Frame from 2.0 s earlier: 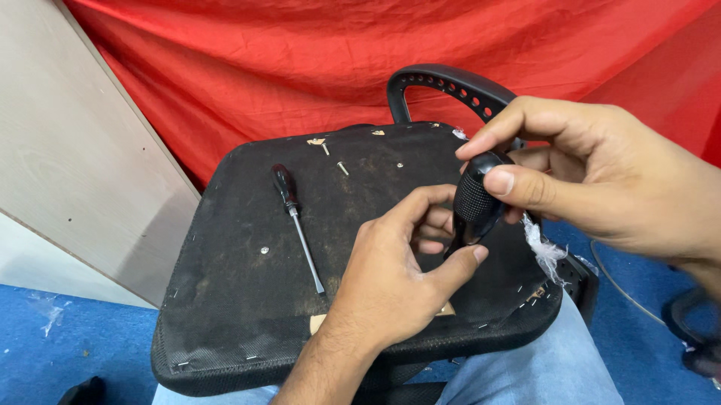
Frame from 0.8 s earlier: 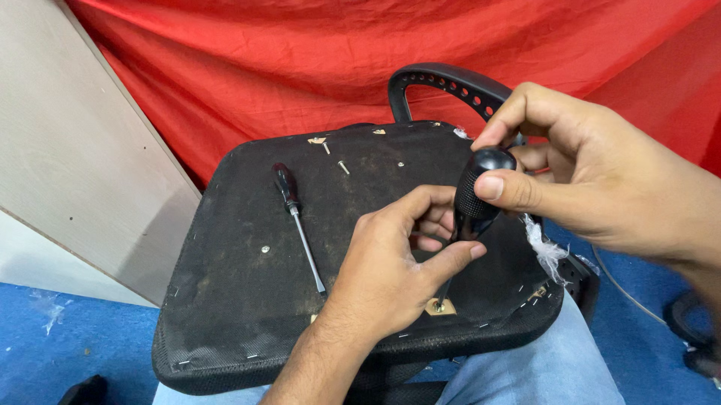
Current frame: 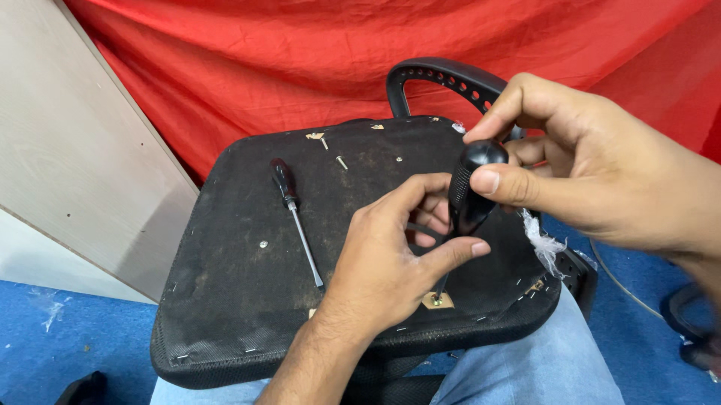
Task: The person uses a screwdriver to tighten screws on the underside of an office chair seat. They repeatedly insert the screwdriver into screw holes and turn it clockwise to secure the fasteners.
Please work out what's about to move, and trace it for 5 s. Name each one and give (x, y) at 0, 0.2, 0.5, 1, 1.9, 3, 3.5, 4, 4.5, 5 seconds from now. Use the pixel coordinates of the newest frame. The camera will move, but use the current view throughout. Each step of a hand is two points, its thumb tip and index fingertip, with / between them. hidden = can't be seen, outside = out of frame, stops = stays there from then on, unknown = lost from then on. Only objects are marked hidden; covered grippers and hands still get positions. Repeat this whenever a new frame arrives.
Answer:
left hand: (485, 253)/(459, 190) (487, 247)/(467, 191) (476, 242)/(466, 180) (487, 244)/(465, 191) (485, 248)/(467, 195) (475, 241)/(465, 189) (488, 246)/(468, 188) (479, 245)/(471, 178) (484, 242)/(474, 187) (485, 246)/(463, 182)
right hand: (482, 184)/(474, 153) (486, 185)/(474, 150) (497, 167)/(474, 135) (485, 184)/(481, 146) (485, 189)/(482, 155) (507, 170)/(467, 139) (496, 181)/(480, 152) (503, 168)/(479, 143) (499, 171)/(476, 145) (491, 170)/(476, 147)

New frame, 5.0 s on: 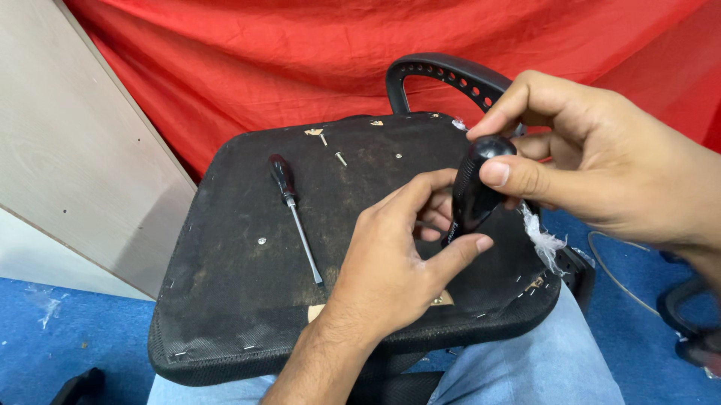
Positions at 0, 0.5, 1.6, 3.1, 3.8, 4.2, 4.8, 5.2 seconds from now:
left hand: (487, 245)/(465, 180) (474, 239)/(462, 172) (486, 246)/(463, 177) (476, 241)/(465, 172) (484, 240)/(466, 180) (492, 249)/(465, 179) (482, 236)/(473, 174) (492, 236)/(475, 181)
right hand: (493, 169)/(478, 146) (502, 168)/(469, 144) (494, 171)/(476, 144) (500, 168)/(474, 137) (508, 180)/(477, 137) (491, 175)/(473, 147) (502, 176)/(470, 147) (493, 175)/(471, 150)

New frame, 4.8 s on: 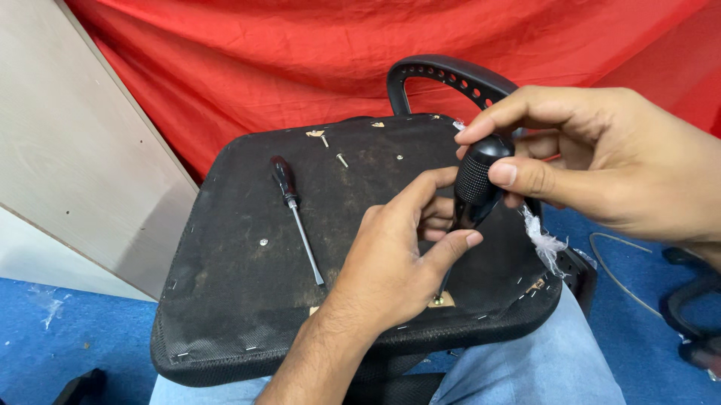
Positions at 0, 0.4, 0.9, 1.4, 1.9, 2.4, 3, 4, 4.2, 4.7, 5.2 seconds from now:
black-handled screwdriver: (471, 207) (470, 208) (473, 208) (473, 208) (472, 207) (451, 202) (411, 181) (404, 165) (393, 171) (396, 179) (435, 189)
silver screw: (342, 160) (342, 160) (342, 160) (342, 160) (342, 160) (342, 160) (342, 160) (342, 160) (342, 160) (353, 165) (379, 174)
left hand: (480, 236)/(471, 174) (490, 236)/(473, 181) (481, 235)/(478, 178) (476, 234)/(476, 180) (466, 229)/(478, 183) (459, 217)/(458, 176) (402, 163)/(395, 144) (342, 168)/(335, 152) (347, 162)/(342, 149) (359, 167)/(356, 155) (390, 177)/(396, 169)
right hand: (500, 176)/(468, 147) (491, 175)/(469, 150) (485, 185)/(481, 152) (477, 187)/(488, 151) (469, 173)/(488, 149) (465, 191)/(459, 151) (398, 133)/(390, 136) (374, 159)/(377, 153) (363, 162)/(363, 157) (365, 168)/(367, 169) (393, 176)/(396, 173)

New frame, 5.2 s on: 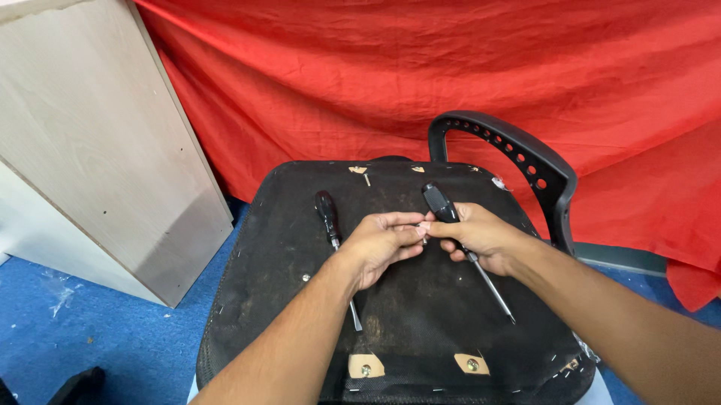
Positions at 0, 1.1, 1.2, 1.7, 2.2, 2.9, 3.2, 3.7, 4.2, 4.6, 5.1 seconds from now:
black-handled screwdriver: (464, 245) (629, 368) (639, 376) (633, 396) (623, 399) (634, 393) (713, 308) (690, 299) (677, 299) (664, 293) (673, 295)
silver screw: (425, 236) (581, 322) (589, 329) (585, 347) (580, 348) (582, 351) (583, 353) (581, 353) (583, 352) (582, 355) (588, 359)
left hand: (421, 228)/(425, 219) (569, 332)/(563, 316) (577, 339)/(573, 325) (575, 354)/(569, 343) (565, 356)/(570, 342) (573, 366)/(565, 350) (573, 367)/(564, 351) (571, 366)/(561, 349) (572, 366)/(563, 349) (570, 368)/(566, 349) (579, 378)/(574, 351)
right hand: (424, 227)/(426, 225) (573, 321)/(570, 319) (582, 327)/(580, 328) (574, 340)/(579, 344) (569, 346)/(577, 351) (581, 334)/(585, 352) outside outside (668, 280)/(710, 257) outside/(704, 226) (669, 257)/outside

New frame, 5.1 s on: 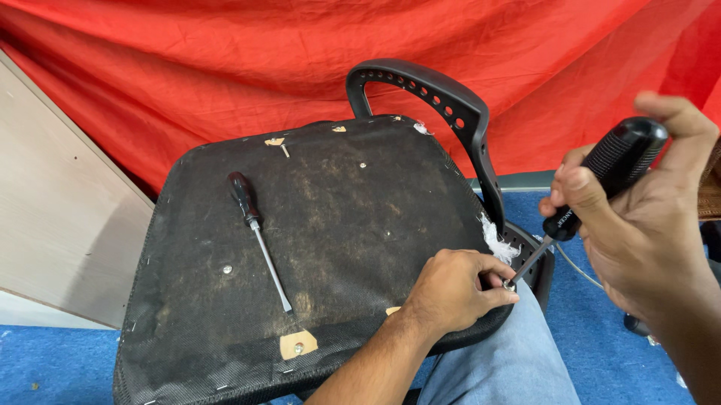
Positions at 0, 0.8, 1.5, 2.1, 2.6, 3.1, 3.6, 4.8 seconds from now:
left hand: (515, 301)/(509, 278) (518, 294)/(507, 277) (509, 290)/(514, 272) (508, 289)/(512, 274) (515, 294)/(504, 277) (507, 291)/(517, 270) (575, 253)/(555, 223) (566, 254)/(549, 210)
right hand: (572, 169)/(633, 110) (602, 162)/(627, 140) (599, 165)/(647, 118) (652, 160)/(637, 120) (598, 171)/(646, 136) (642, 180)/(652, 127) (601, 169)/(633, 153) (585, 180)/(640, 133)

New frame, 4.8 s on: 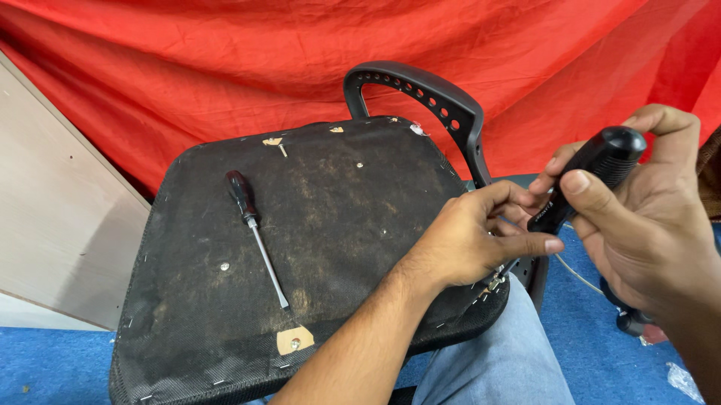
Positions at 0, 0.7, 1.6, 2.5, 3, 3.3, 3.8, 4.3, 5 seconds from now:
left hand: (558, 250)/(542, 208) (550, 235)/(554, 209) (548, 235)/(544, 219) (558, 232)/(559, 206) (559, 230)/(563, 210) (554, 229)/(561, 210) (559, 229)/(558, 213) (570, 238)/(554, 203) (556, 224)/(550, 202)
right hand: (576, 178)/(627, 133) (579, 186)/(588, 138) (620, 168)/(618, 122) (617, 169)/(627, 127) (635, 163)/(624, 115) (617, 171)/(623, 125) (611, 170)/(624, 115) (598, 169)/(618, 129) (621, 165)/(591, 115)

